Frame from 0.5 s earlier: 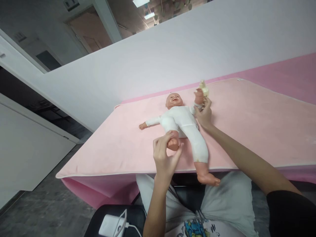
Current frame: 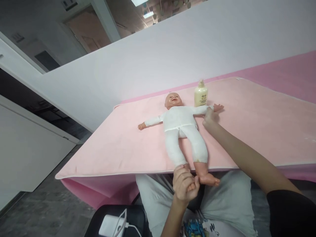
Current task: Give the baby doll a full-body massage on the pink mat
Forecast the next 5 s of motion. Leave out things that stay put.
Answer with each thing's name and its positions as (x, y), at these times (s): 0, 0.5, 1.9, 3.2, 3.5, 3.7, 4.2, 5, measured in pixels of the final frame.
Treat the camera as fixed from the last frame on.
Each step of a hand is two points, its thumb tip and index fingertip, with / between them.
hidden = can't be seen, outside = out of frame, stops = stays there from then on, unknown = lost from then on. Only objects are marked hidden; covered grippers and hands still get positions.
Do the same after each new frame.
left hand: (194, 176)/(196, 183) (171, 141)/(167, 143) (184, 174)/(176, 172) (195, 177)/(187, 181) (190, 167)/(183, 171) (180, 138)/(175, 141) (181, 142)/(176, 145) (170, 136)/(166, 141)
right hand: (208, 107)/(210, 103) (189, 111)/(187, 103) (206, 103)/(213, 98) (208, 107)/(212, 103) (206, 104)/(212, 99) (194, 106)/(198, 97) (189, 112)/(187, 103) (189, 111)/(189, 102)

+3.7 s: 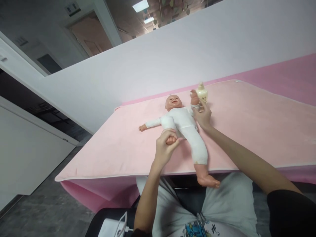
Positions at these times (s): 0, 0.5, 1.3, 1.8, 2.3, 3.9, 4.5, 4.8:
left hand: (182, 139)/(176, 142) (182, 143)/(177, 146) (171, 137)/(167, 142) (180, 157)/(175, 160) (186, 155)/(181, 158) (184, 155)/(178, 156) (189, 163)/(181, 164) (193, 178)/(184, 179)
right hand: (194, 108)/(198, 99) (189, 113)/(188, 105) (189, 113)/(189, 104) (192, 111)/(194, 101) (207, 105)/(212, 102) unknown

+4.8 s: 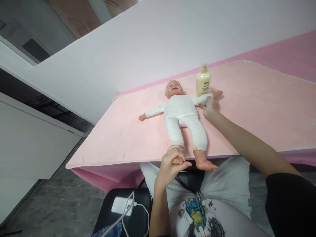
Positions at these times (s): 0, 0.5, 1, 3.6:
left hand: (192, 163)/(184, 165) (178, 125)/(172, 128) (191, 165)/(183, 166) (158, 106)/(151, 100)
right hand: (209, 92)/(210, 84) (190, 104)/(185, 96) (207, 92)/(206, 86) (209, 159)/(208, 160)

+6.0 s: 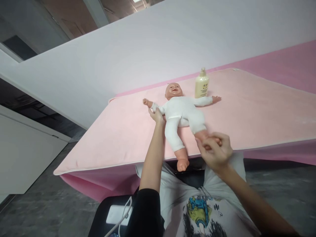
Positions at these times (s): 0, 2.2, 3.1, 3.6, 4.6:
left hand: (158, 108)/(149, 104) (165, 106)/(158, 99) (164, 106)/(158, 101) (158, 107)/(149, 105) (166, 105)/(160, 100)
right hand: (199, 139)/(202, 145) (190, 113)/(194, 116) (199, 131)/(205, 134) (202, 130)/(209, 135) (202, 135)/(207, 140)

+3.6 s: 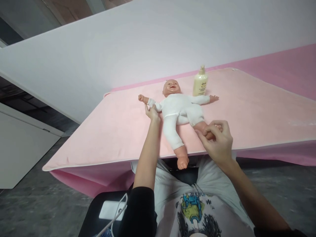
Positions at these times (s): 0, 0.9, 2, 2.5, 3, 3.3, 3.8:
left hand: (155, 104)/(146, 101) (163, 102)/(158, 97) (164, 107)/(163, 100) (160, 106)/(154, 98) unknown
right hand: (198, 129)/(205, 135) (198, 134)/(202, 139) (185, 114)/(188, 115) (196, 128)/(199, 129) (203, 139)/(207, 141) (205, 141)/(211, 144) (206, 143)/(210, 144)

